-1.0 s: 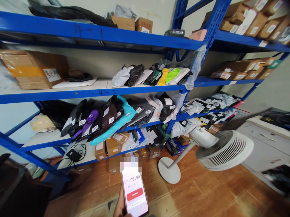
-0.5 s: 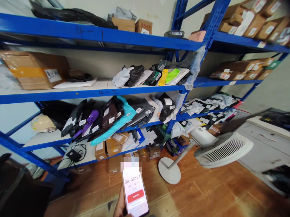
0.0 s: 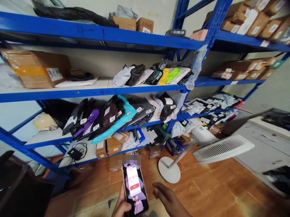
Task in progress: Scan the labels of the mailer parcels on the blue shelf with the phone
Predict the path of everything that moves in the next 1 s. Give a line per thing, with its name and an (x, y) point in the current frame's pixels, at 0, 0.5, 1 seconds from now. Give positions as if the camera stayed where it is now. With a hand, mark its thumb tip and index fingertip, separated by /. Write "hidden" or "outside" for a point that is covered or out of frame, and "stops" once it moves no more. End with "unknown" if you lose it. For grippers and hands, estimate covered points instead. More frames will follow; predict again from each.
left hand: (128, 205)/(130, 175) (128, 199)/(129, 175) (127, 198)/(127, 176)
right hand: (155, 187)/(152, 184) (139, 177)/(134, 173) (137, 178)/(133, 174)

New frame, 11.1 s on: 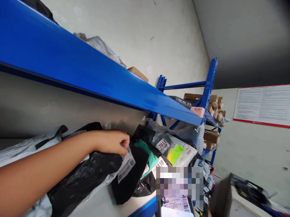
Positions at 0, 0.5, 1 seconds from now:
crinkled black mailer: (86, 176) (85, 178) (83, 169)
translucent white mailer: (100, 190) (95, 195) (97, 182)
flat black mailer with white label: (129, 171) (129, 172) (123, 171)
left hand: (124, 153)/(126, 149) (122, 153)/(115, 157) (116, 147)/(109, 146)

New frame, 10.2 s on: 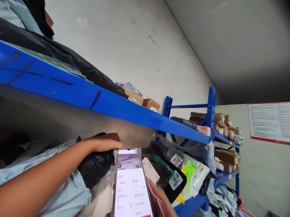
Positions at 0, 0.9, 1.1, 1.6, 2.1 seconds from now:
smartphone: hidden hidden hidden (147, 199) (140, 193)
crinkled black mailer: (95, 164) (101, 155) (101, 155) (100, 165) (98, 167)
translucent white mailer: (104, 183) (128, 195) (127, 194) (111, 184) (108, 185)
left hand: (119, 148)/(113, 146) (135, 203)/(134, 179) (135, 203)/(132, 177) (123, 154)/(126, 157) (119, 155)/(121, 157)

